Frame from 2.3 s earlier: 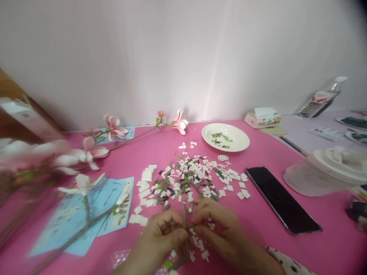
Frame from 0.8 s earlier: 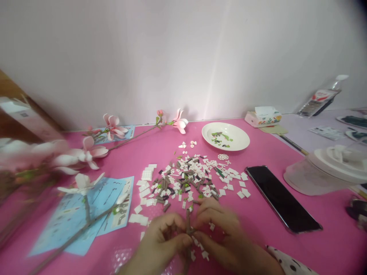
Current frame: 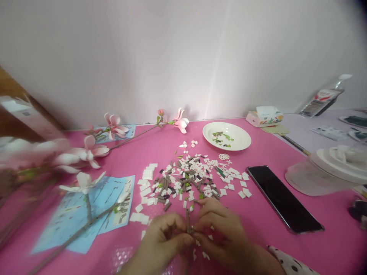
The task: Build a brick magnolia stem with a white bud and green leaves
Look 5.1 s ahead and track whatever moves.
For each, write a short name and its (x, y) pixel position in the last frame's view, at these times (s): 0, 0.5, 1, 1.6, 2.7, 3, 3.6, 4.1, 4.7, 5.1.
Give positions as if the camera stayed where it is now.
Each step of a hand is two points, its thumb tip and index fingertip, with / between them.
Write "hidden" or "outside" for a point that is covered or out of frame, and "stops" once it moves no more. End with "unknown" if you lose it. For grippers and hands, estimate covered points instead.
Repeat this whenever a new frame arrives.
brown brick stem with white bud: (189, 241) (189, 240) (190, 242) (190, 242) (191, 242) (191, 242) (191, 241) (174, 223) (170, 224) (171, 226)
left hand: (197, 235)/(186, 241) (196, 235)/(184, 241) (197, 239)/(185, 245) (197, 238)/(183, 243) (197, 241)/(184, 246) (197, 240)/(184, 248) (197, 239)/(186, 245) (175, 206)/(171, 211) stops
right hand: (196, 228)/(200, 237) (199, 232)/(198, 236) (197, 230)/(200, 237) (196, 231)/(200, 237) (198, 234)/(201, 240) (199, 233)/(202, 240) (198, 231)/(200, 239) (214, 189)/(212, 198) (206, 194)/(202, 199) (204, 195)/(204, 203)

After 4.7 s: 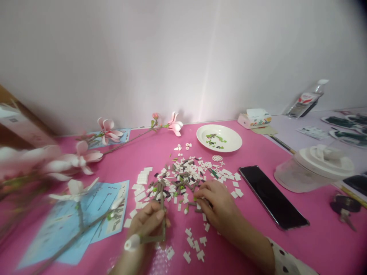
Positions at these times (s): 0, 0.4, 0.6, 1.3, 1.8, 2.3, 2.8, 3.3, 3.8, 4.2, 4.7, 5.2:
right hand: (199, 196)/(196, 201) (198, 196)/(197, 205) (197, 198)/(196, 206) (197, 197)/(191, 199) (195, 201)/(188, 189) (196, 201)/(187, 192) (191, 199)/(189, 181) (191, 197)/(187, 184) (193, 195)/(186, 188) (194, 196)/(186, 190) (195, 196)/(186, 188) (196, 194)/(187, 190)

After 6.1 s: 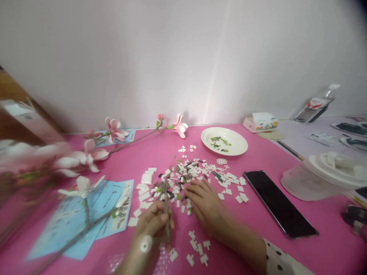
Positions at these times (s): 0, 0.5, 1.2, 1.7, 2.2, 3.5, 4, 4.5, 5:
brown brick stem with white bud: (167, 228) (167, 229) (169, 230) (171, 231) (178, 230) (183, 237) stops
short brown connector piece: hidden hidden hidden (195, 195) (190, 214) (188, 227) (189, 228) stops
small green and white bud piece: (189, 212) (191, 217) (199, 222) (199, 222) hidden hidden hidden hidden hidden
left hand: (169, 211)/(168, 216) (171, 213)/(168, 219) (174, 214)/(169, 220) (176, 214)/(171, 220) (182, 219)/(176, 226) (189, 232)/(181, 236) stops
right hand: (193, 200)/(182, 194) (196, 195)/(187, 194) (202, 192)/(194, 192) (199, 191)/(197, 197) (195, 215)/(192, 219) (193, 227)/(189, 228) (192, 229)/(197, 231) (190, 235)/(194, 234) (191, 235)/(193, 233)

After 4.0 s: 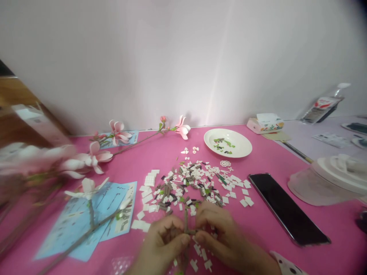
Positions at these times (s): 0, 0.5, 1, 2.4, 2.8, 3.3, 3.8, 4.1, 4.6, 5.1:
short brown connector piece: (192, 232) (193, 236) (194, 235) (194, 236) (194, 236) (194, 237) (194, 232) (194, 233) (196, 239) (194, 232)
left hand: (193, 234)/(183, 240) (193, 235)/(184, 242) (193, 234)/(183, 241) (196, 233)/(185, 242) (197, 237)/(186, 246) (197, 236)/(185, 245) (195, 233)/(186, 241) (196, 234)/(186, 243) (200, 238)/(187, 251) (195, 232)/(186, 242)
right hand: (196, 234)/(201, 236) (193, 240)/(197, 239) (195, 240)/(197, 238) (195, 239)/(199, 242) (196, 236)/(200, 245) (198, 235)/(205, 247) (197, 232)/(199, 239) (197, 233)/(202, 243) (201, 239)/(207, 254) (198, 241)/(202, 243)

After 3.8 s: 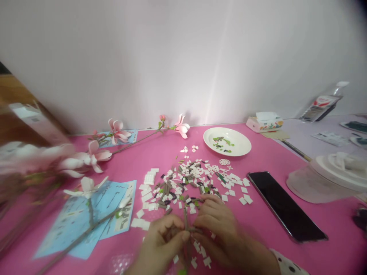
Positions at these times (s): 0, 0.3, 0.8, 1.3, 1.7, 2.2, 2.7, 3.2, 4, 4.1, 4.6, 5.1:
left hand: (195, 230)/(186, 238) (196, 232)/(186, 240) (199, 236)/(187, 249) (194, 230)/(185, 239) (195, 234)/(184, 242) (195, 239)/(185, 248) (196, 236)/(185, 246) (194, 236)/(185, 245) (195, 235)/(187, 247) (196, 235)/(187, 246) (190, 227)/(183, 237) (188, 227)/(180, 237)
right hand: (196, 229)/(199, 236) (196, 231)/(202, 241) (200, 237)/(206, 251) (197, 238)/(202, 241) (198, 228)/(202, 240) (200, 235)/(203, 248) (197, 235)/(196, 239) (197, 236)/(199, 242) (197, 237)/(205, 247) (197, 236)/(204, 246) (200, 226)/(201, 233) (197, 226)/(198, 228)

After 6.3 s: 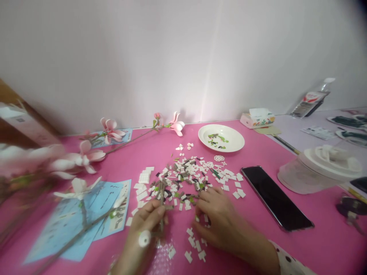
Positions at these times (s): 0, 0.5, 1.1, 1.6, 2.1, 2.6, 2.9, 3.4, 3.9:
brown brick stem with white bud: (162, 221) (162, 221) (168, 224) (170, 227) (172, 231) (171, 234) (169, 235) stops
short brown connector piece: (169, 208) (169, 207) (174, 212) (178, 215) (182, 219) (179, 221) stops
small green and white bud piece: (197, 218) (194, 216) (195, 205) (194, 214) (192, 217) (190, 222) stops
left hand: (167, 206)/(164, 214) (166, 206)/(163, 213) (171, 210)/(169, 218) (174, 213)/(168, 223) (178, 218)/(170, 228) (183, 223)/(178, 230) (183, 223)/(181, 229) (183, 225)/(182, 230) (184, 225)/(184, 228)
right hand: (200, 217)/(203, 221) (196, 213)/(197, 220) (197, 205)/(194, 205) (194, 215)/(194, 216) (193, 220)/(195, 221) (193, 223)/(195, 227) (191, 225)/(191, 227) (192, 224)/(192, 227) (190, 221)/(195, 228)

